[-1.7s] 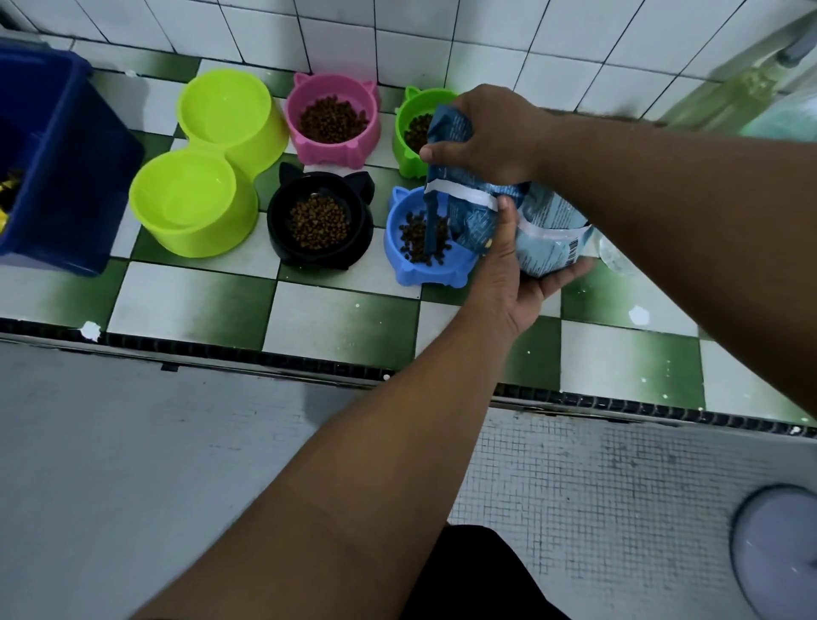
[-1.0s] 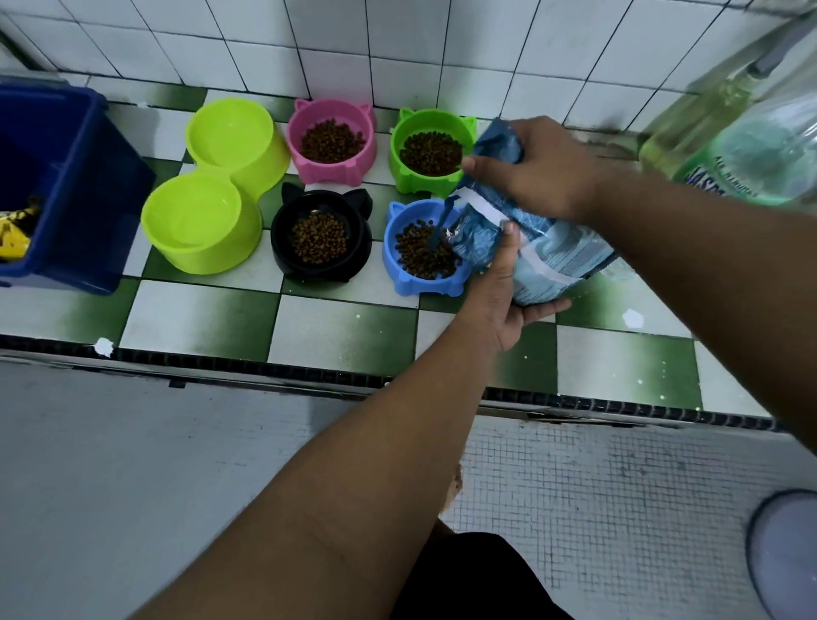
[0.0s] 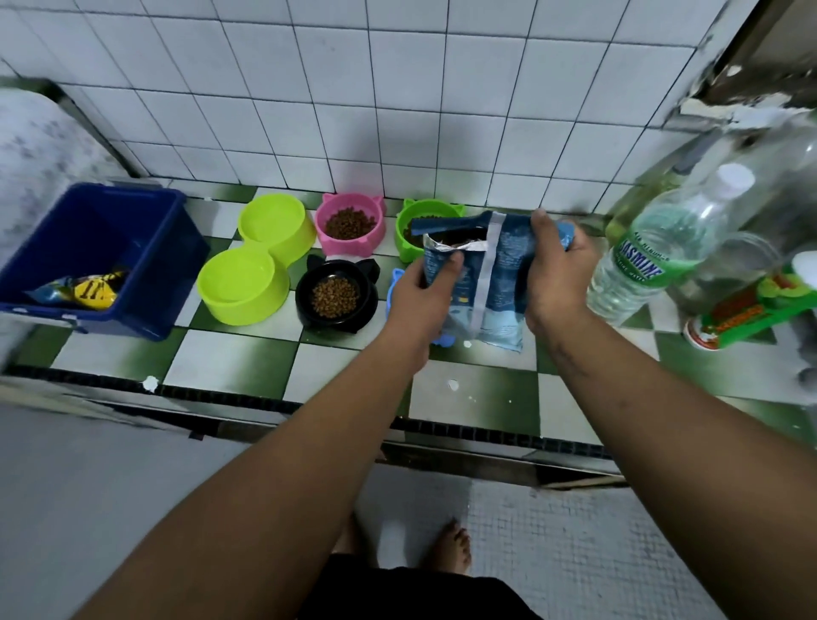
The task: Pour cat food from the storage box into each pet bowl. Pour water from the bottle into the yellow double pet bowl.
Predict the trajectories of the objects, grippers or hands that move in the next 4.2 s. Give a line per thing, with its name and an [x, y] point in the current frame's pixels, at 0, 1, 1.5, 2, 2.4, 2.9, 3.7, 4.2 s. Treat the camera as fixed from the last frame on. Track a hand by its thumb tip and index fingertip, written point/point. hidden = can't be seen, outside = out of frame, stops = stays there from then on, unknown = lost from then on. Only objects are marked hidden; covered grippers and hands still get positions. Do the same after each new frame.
blue cat food bag: [483, 279] outside outside [75, 197] [70, 244] [101, 243] [73, 266] [73, 266]
left hand: [456, 254]/[457, 263] outside outside [61, 170]/[62, 165] [63, 249]/[69, 216] [99, 275]/[124, 253] [103, 224]/[112, 230] [337, 254]/[346, 239]
right hand: [533, 212]/[540, 232] [7, 94]/[52, 134] outside/[15, 134] [98, 188]/[101, 179] [117, 269]/[112, 242] [103, 281]/[123, 258] [113, 238]/[115, 235] [363, 264]/[367, 260]

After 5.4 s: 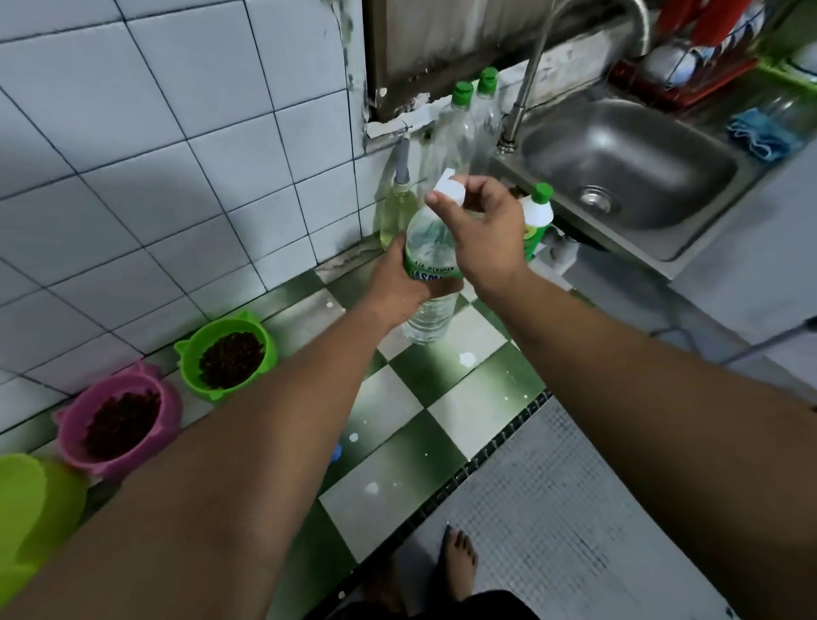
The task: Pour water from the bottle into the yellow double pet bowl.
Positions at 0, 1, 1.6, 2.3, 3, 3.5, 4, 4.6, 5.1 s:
clear water bottle with green label: [433, 260] [430, 264] [430, 264] [430, 269] [427, 265] [398, 251] [221, 271] [140, 352] [150, 374]
white bottle cap: [449, 192] [451, 192] [460, 191] [480, 345] hidden hidden hidden hidden hidden
left hand: [464, 286]/[431, 241] [459, 291]/[429, 247] [459, 292]/[431, 242] [458, 297]/[422, 244] [473, 286]/[417, 232] [438, 264]/[390, 242] [224, 289]/[165, 285] [27, 382]/[24, 380] [65, 402]/[68, 410]
right hand: [427, 198]/[447, 191] [436, 199]/[435, 185] [453, 198]/[451, 172] [480, 354]/[474, 340] [425, 337]/[449, 291] [399, 335]/[423, 282] [257, 368]/[256, 305] [162, 417]/[157, 343] [200, 409]/[160, 349]

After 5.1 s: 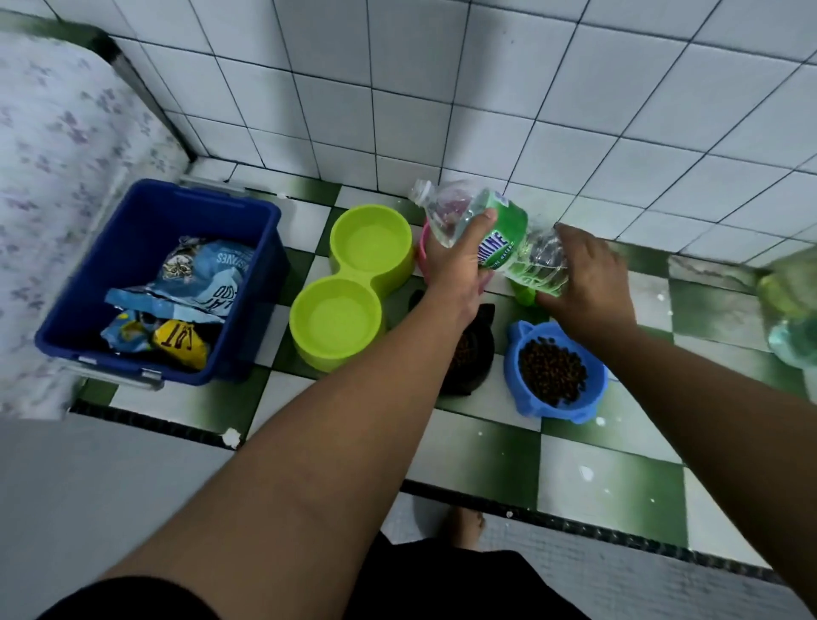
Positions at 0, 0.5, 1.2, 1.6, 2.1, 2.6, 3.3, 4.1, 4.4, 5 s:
clear water bottle with green label: [495, 234] [484, 249] [483, 249] [483, 250] [486, 252] [485, 252] [495, 246] [466, 325] [463, 331] [454, 335]
left hand: [498, 218]/[471, 221] [475, 227]/[458, 239] [470, 231]/[461, 243] [473, 227]/[460, 240] [475, 227]/[460, 241] [478, 228]/[464, 241] [501, 222]/[470, 234] [452, 307]/[425, 310] [444, 314]/[431, 314] [434, 315]/[424, 314]
right hand: [535, 295]/[558, 229] [531, 305]/[546, 235] [533, 301]/[545, 235] [540, 303]/[548, 239] [546, 304]/[554, 239] [543, 306]/[551, 241] [538, 319]/[558, 253] [527, 384]/[536, 319] [530, 393]/[534, 327] [525, 388]/[526, 323]

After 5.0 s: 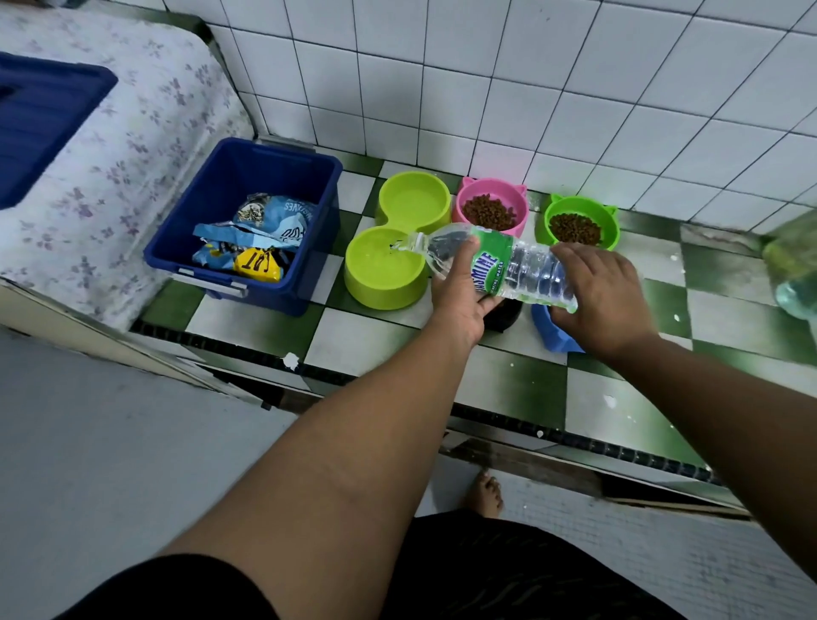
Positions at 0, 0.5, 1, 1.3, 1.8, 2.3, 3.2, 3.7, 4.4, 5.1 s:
clear water bottle with green label: [494, 265] [497, 265] [496, 252] [502, 222] [651, 198] outside outside outside outside outside
white bottle cap: hidden hidden hidden [798, 385] [798, 385] [798, 385] [783, 400] outside outside outside
left hand: [482, 235]/[464, 256] [489, 241]/[472, 258] [492, 225]/[464, 243] [505, 206]/[482, 206] [713, 193]/[651, 158] outside outside outside outside outside
right hand: [556, 311]/[558, 251] [561, 311]/[564, 252] [555, 310]/[564, 248] [535, 295]/[564, 229] [605, 293]/[702, 244] [770, 314]/outside [777, 413]/[760, 389] outside outside outside

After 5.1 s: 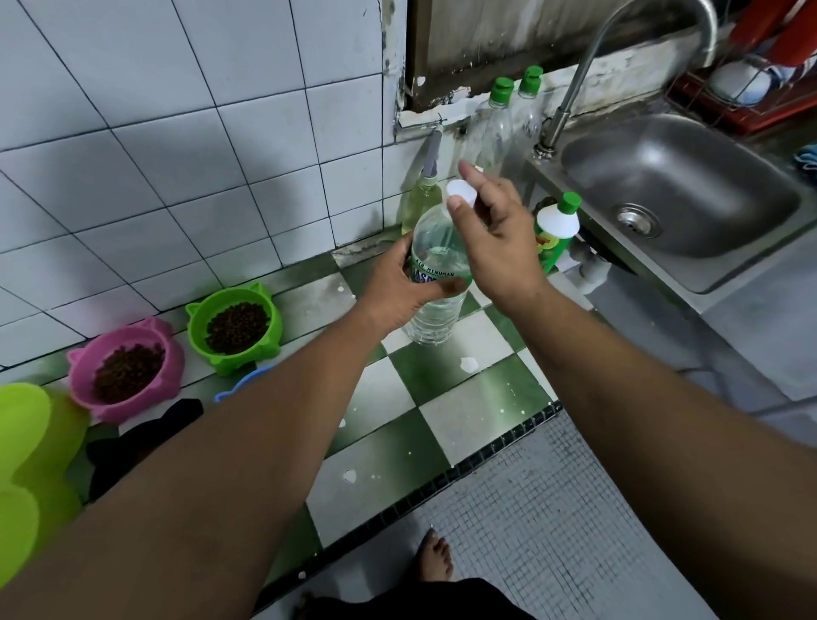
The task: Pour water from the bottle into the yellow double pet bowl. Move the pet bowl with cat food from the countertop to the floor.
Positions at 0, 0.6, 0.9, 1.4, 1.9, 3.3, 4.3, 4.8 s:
white bottle cap: [461, 193] [463, 195] [465, 194] [454, 209] hidden hidden hidden hidden
black cat-ear pet bowl: [134, 441] [134, 441] [134, 441] [134, 441] [153, 474] [160, 478] outside hidden
blue cat-ear pet bowl: [245, 382] [245, 382] [245, 382] [245, 382] [272, 413] [271, 432] outside outside
left hand: [466, 285]/[439, 241] [467, 287]/[434, 241] [474, 286]/[434, 242] [246, 351]/[239, 340] [119, 497]/[87, 499] [111, 521]/[86, 490] outside unknown
right hand: [448, 199]/[457, 168] [438, 190]/[473, 194] [436, 196]/[479, 195] [310, 338]/[327, 331] [300, 413]/[324, 392] [308, 441]/[318, 394] outside outside

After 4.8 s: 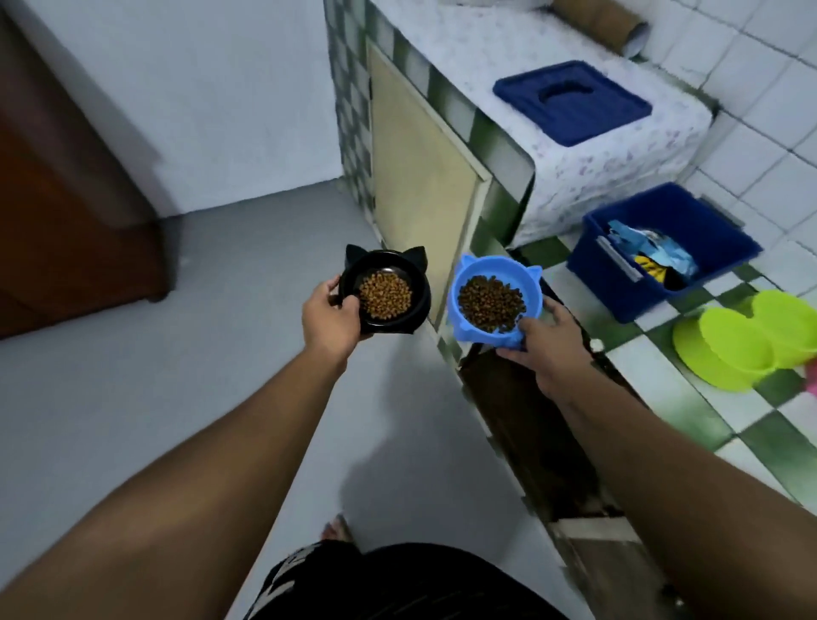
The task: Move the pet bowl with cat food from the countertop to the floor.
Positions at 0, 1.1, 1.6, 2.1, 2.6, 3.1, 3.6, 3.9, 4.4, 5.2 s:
black cat-ear pet bowl: [384, 293] [224, 138] [231, 139] [253, 191] [266, 209] [266, 210] [262, 199] stops
blue cat-ear pet bowl: [494, 302] [297, 106] [277, 115] [292, 176] [296, 199] [300, 204] [292, 190] [292, 190] [292, 190] hidden
left hand: [347, 301]/[341, 278] [201, 146]/[188, 141] [212, 144]/[206, 139] [242, 197]/[238, 194] [255, 212]/[251, 210] [256, 212]/[250, 213] [261, 201]/[255, 200] [259, 176]/[254, 176] [227, 94]/[225, 94] [266, 60]/[267, 57]
right hand: [519, 321]/[534, 300] [320, 115]/[323, 104] [294, 124]/[301, 119] [304, 183]/[310, 178] [306, 204]/[310, 199] [311, 208]/[317, 208] [301, 197]/[310, 196] [285, 165]/[293, 164] [259, 83]/[266, 83] [302, 51]/[316, 48]

